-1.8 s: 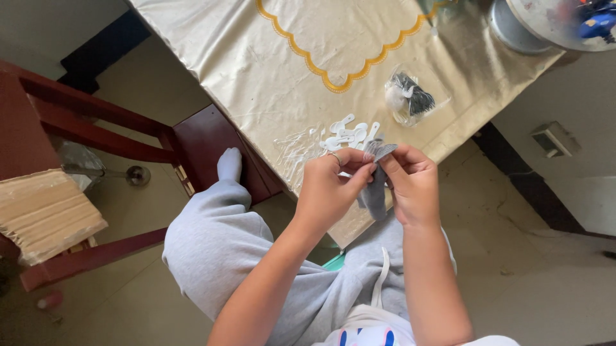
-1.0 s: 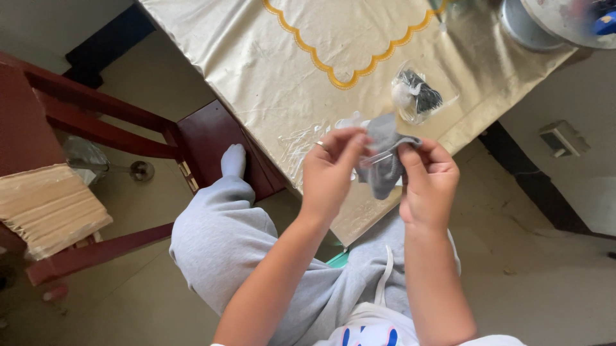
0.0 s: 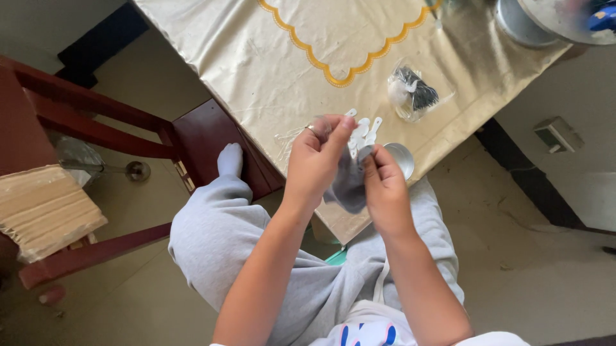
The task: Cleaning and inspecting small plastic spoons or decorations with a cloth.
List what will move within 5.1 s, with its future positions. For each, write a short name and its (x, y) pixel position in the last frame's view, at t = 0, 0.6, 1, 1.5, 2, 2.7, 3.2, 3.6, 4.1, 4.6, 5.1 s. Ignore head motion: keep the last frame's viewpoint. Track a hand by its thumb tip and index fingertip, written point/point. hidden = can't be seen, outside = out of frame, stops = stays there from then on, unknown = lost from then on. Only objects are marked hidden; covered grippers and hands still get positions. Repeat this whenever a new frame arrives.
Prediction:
grey cleaning cloth: (349, 180) (340, 193) (359, 258) (360, 246) (351, 219) (380, 148) (372, 144) (364, 155) (332, 156) (349, 178) (330, 193)
clear plastic spoon: (348, 130) (333, 139) (301, 130) (305, 136) hidden hidden hidden hidden hidden hidden hidden
clear plastic spoon: hidden hidden hidden hidden hidden (355, 145) (369, 153) (358, 162) (330, 163) (324, 139) (313, 141)
left hand: (349, 125)/(353, 125) (330, 130)/(327, 132) (308, 136)/(299, 136) (305, 139)/(298, 141) (313, 124)/(299, 118) (349, 148)/(355, 136) (368, 156)/(371, 143) (321, 132)/(331, 128) (295, 135)/(319, 130) (343, 136)/(342, 132) (321, 131)/(316, 133)
right hand: (365, 156)/(356, 160) (346, 170)/(345, 181) (331, 247)/(335, 244) (344, 239)/(346, 232) (350, 220)/(349, 208) (404, 142)/(407, 129) (382, 150)/(387, 139) (385, 152)/(388, 147) (329, 174)/(331, 164) (357, 161)/(356, 164) (331, 178)/(335, 184)

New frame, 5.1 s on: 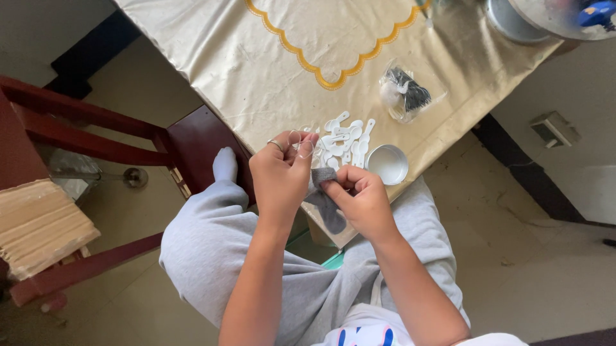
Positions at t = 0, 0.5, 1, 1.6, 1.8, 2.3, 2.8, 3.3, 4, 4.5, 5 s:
grey cleaning cloth: (324, 199) (311, 209) (307, 207) (339, 191) (362, 162) (373, 143) (369, 144) (342, 170) (343, 177) (356, 183) (333, 189)
clear plastic spoon: (304, 148) (260, 119) hidden hidden hidden hidden hidden hidden hidden hidden hidden
clear plastic spoon: hidden hidden hidden (303, 142) (324, 149) (350, 155) (362, 158) (330, 180) (330, 146) (334, 161) (305, 146)
left hand: (313, 137)/(307, 139) (276, 129)/(265, 119) (280, 133)/(288, 129) (306, 144)/(307, 138) (328, 152)/(329, 146) (356, 159)/(352, 153) (324, 135)/(337, 141) (295, 147)/(310, 150) (325, 145)/(313, 148) (348, 162)/(327, 157) (313, 143)/(284, 145)
right hand: (325, 183)/(329, 189) (312, 182)/(308, 188) (308, 168)/(304, 187) (371, 141)/(352, 164) (422, 133)/(368, 131) (385, 151)/(381, 135) (392, 143)/(390, 144) (360, 161)/(348, 167) (346, 169)/(334, 164) (360, 173)/(347, 170) (339, 184)/(337, 189)

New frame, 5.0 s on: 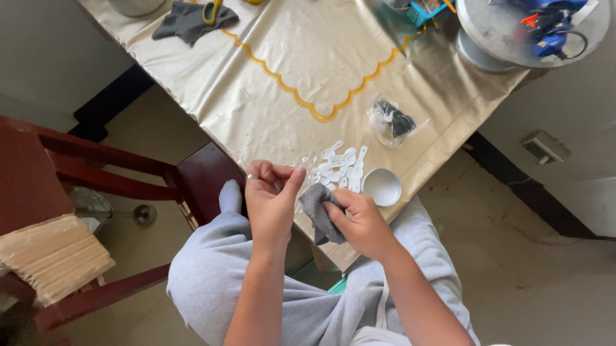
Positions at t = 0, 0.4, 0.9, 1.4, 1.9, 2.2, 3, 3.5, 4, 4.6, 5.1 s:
grey cleaning cloth: (321, 211) (338, 281) (333, 272) (361, 183) (349, 192) (342, 192) (326, 238) (360, 202) (340, 250) (370, 199) (370, 187)
clear plastic spoon: hidden hidden hidden (330, 191) (345, 198) hidden hidden hidden hidden hidden (352, 172)
left hand: (300, 170)/(274, 173) (286, 172)/(277, 174) (281, 161)/(272, 160) (322, 181)/(335, 195) (339, 200)/(346, 219) (335, 198)/(337, 213) (315, 173)/(317, 172) (350, 207)/(343, 209) (326, 183)/(319, 196) (368, 206)/(359, 219) (341, 181)/(340, 207)
right hand: (326, 206)/(324, 211) (343, 275)/(354, 273) (337, 265)/(343, 265) (373, 174)/(363, 166) (354, 186)/(357, 173) (352, 189)/(341, 181) (324, 211)/(319, 217) (370, 172)/(364, 181) (329, 226)/(325, 235) (384, 168)/(369, 176) (384, 169)/(366, 164)

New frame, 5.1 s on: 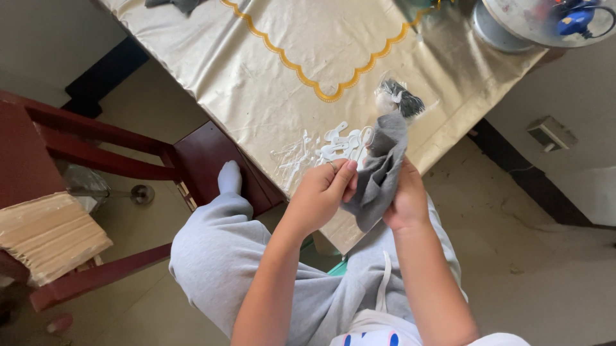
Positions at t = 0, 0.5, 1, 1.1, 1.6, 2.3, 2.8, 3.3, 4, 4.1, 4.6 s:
grey cleaning cloth: (379, 171) (359, 174) (355, 175) (351, 178) (343, 179) (351, 198) (355, 206) (356, 203) (353, 206) (357, 208) (358, 210)
clear plastic spoon: (363, 154) (350, 158) (338, 163) (336, 162) (331, 159) hidden hidden hidden hidden hidden hidden
left hand: (352, 163)/(349, 190) (354, 166)/(356, 189) (336, 156)/(335, 160) (337, 156)/(335, 152) (336, 160)/(333, 160) (329, 158)/(337, 145) (354, 189)/(356, 169) (357, 195)/(358, 164) (348, 184)/(345, 162) (351, 187)/(353, 165) (354, 184)/(356, 166)
right hand: (394, 153)/(376, 147) (366, 163)/(355, 170) (364, 164)/(353, 166) (358, 168)/(349, 173) (346, 176)/(345, 177) (362, 177)/(346, 175) (366, 179)/(347, 172) (365, 170)/(345, 168) (355, 178)/(344, 174) (360, 179)/(344, 175) (361, 179)/(343, 178)

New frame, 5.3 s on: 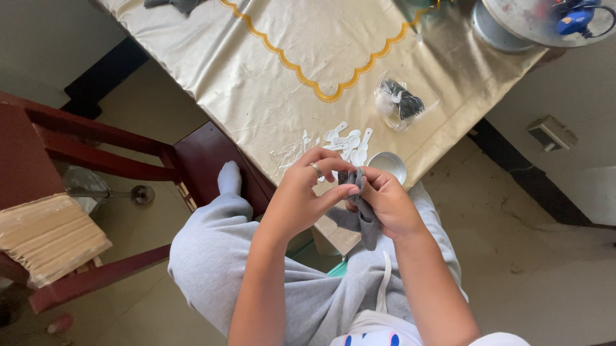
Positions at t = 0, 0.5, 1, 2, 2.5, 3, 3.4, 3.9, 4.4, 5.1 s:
grey cleaning cloth: (359, 210) (352, 205) (345, 209) (333, 254) (332, 249) (350, 202) (345, 189) (298, 165) (311, 159) (349, 155)
small round metal tin: (387, 168) (387, 168) (387, 168) (387, 168) (387, 168) (387, 168) (387, 168) (380, 173) (419, 151) hidden
clear plastic spoon: hidden (333, 169) (286, 141) (301, 156) hidden hidden hidden hidden hidden hidden
left hand: (355, 193)/(351, 170) (351, 185)/(347, 167) (297, 145)/(295, 138) (306, 162)/(299, 150) (318, 153)/(317, 144) (328, 150)/(339, 157) (324, 150)/(327, 158) (255, 131)/(271, 144) (282, 136)/(289, 136) (362, 185)/(359, 179)
right hand: (359, 180)/(344, 181) (358, 179)/(341, 186) (352, 187)/(341, 186) (329, 245)/(346, 249) (327, 237)/(335, 245) (351, 171)/(353, 174) (366, 163)/(355, 167) (389, 175)/(405, 167) (412, 162)/(408, 163) (368, 171)/(367, 161)

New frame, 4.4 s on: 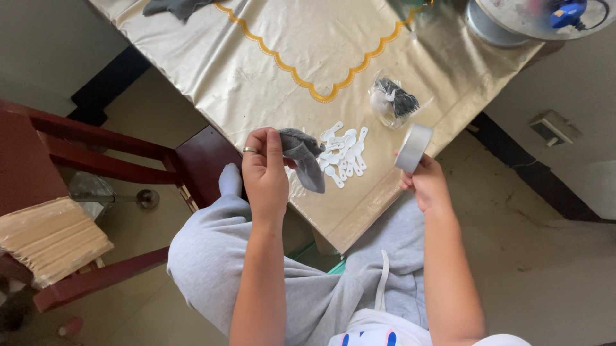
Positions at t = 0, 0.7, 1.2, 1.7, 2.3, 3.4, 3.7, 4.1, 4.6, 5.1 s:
grey cleaning cloth: (302, 158) (342, 153) (332, 156) (343, 158) (336, 151) (389, 149) (364, 164) (352, 180) (343, 175) (345, 161)
small round metal tin: (414, 148) hidden hidden hidden (337, 190) (331, 162) (346, 169) (344, 182) (337, 180) (327, 172)
left hand: (273, 135)/(280, 135) (353, 183)/(351, 177) (352, 192)/(341, 190) (341, 186)/(343, 196) (325, 159)/(320, 142) (346, 161)/(323, 120) (329, 146)/(345, 135) (334, 151)/(359, 155) (320, 147)/(346, 152) (315, 146)/(329, 150)
right hand: (408, 160)/(404, 161) (362, 169)/(361, 159) (348, 180)/(349, 164) (361, 178)/(362, 162) (379, 175)/(359, 149) (406, 155)/(420, 136) (358, 180)/(357, 160) (383, 176)/(339, 171) (358, 214)/(330, 191) (347, 203)/(337, 171)

